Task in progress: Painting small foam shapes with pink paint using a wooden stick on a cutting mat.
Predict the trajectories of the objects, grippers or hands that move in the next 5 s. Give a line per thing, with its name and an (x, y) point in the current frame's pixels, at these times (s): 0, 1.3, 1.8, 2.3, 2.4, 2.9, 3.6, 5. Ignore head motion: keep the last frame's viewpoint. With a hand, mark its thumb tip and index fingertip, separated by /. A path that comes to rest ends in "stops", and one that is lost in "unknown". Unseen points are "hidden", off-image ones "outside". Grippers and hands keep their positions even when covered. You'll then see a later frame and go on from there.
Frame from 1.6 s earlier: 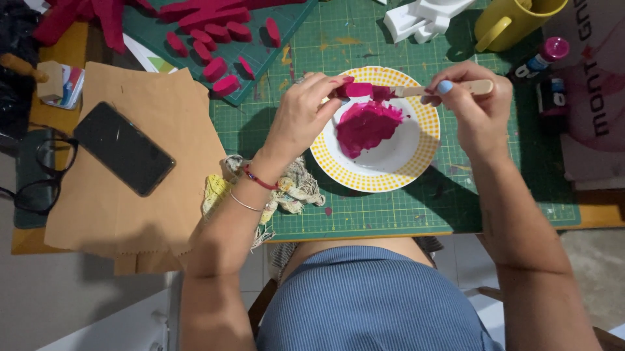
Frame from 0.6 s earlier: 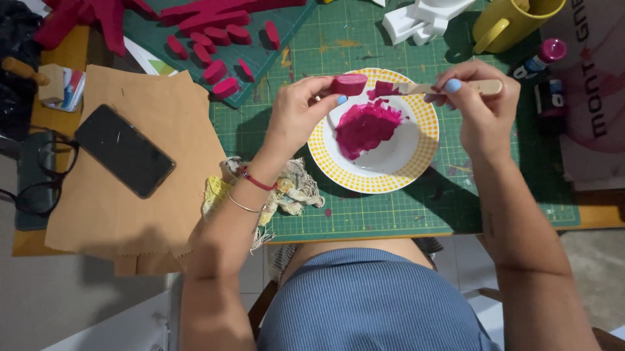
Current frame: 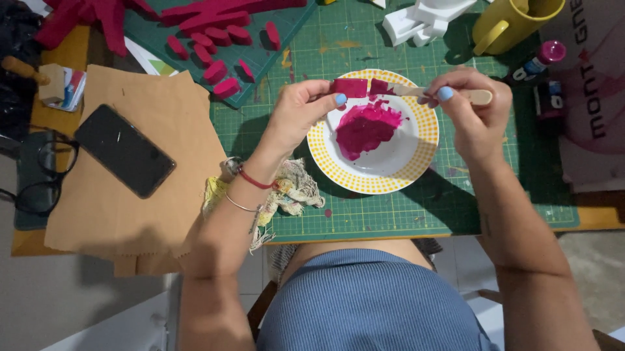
flat paintbrush with wooden handle: (430, 93) (424, 103) (420, 101) (416, 106) (418, 106) (427, 102) (437, 86) (427, 95)
left hand: (350, 98)/(351, 91) (350, 91)/(353, 80) (350, 93)/(355, 76) (353, 94)/(357, 82) (353, 94)/(357, 82) (345, 88)/(351, 79) (340, 88)/(346, 81) (330, 90)/(347, 84)
right hand: (437, 92)/(428, 93) (426, 105)/(418, 103) (426, 103)/(417, 103) (419, 113)/(410, 108) (420, 113)/(411, 109) (430, 104)/(421, 105) (446, 85)/(437, 86) (456, 98)/(439, 94)

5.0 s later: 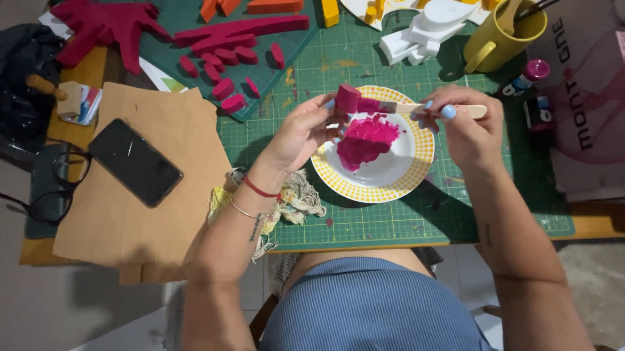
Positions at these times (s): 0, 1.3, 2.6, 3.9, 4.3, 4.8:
small pink oval foam piece: (348, 98) (346, 84) (344, 79) (357, 99) (339, 91) (338, 91)
flat paintbrush with wooden handle: (422, 108) (440, 90) (430, 101) (421, 106) (421, 104) (417, 101)
left hand: (331, 105)/(347, 99) (334, 99)/(339, 81) (338, 99)/(330, 86) (354, 114)/(346, 89) (343, 102)/(338, 86) (339, 101)/(337, 90)
right hand: (449, 111)/(433, 108) (458, 88)/(446, 90) (445, 97)/(435, 99) (431, 104)/(421, 102) stops

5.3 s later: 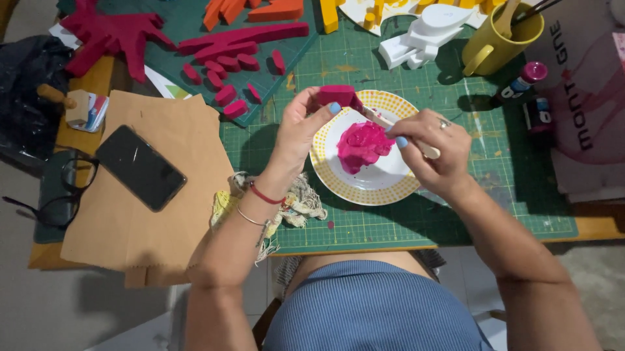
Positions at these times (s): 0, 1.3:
flat paintbrush with wooden handle: (395, 130) (410, 112)
right hand: (397, 137)/(388, 133) (420, 114)/(410, 113)

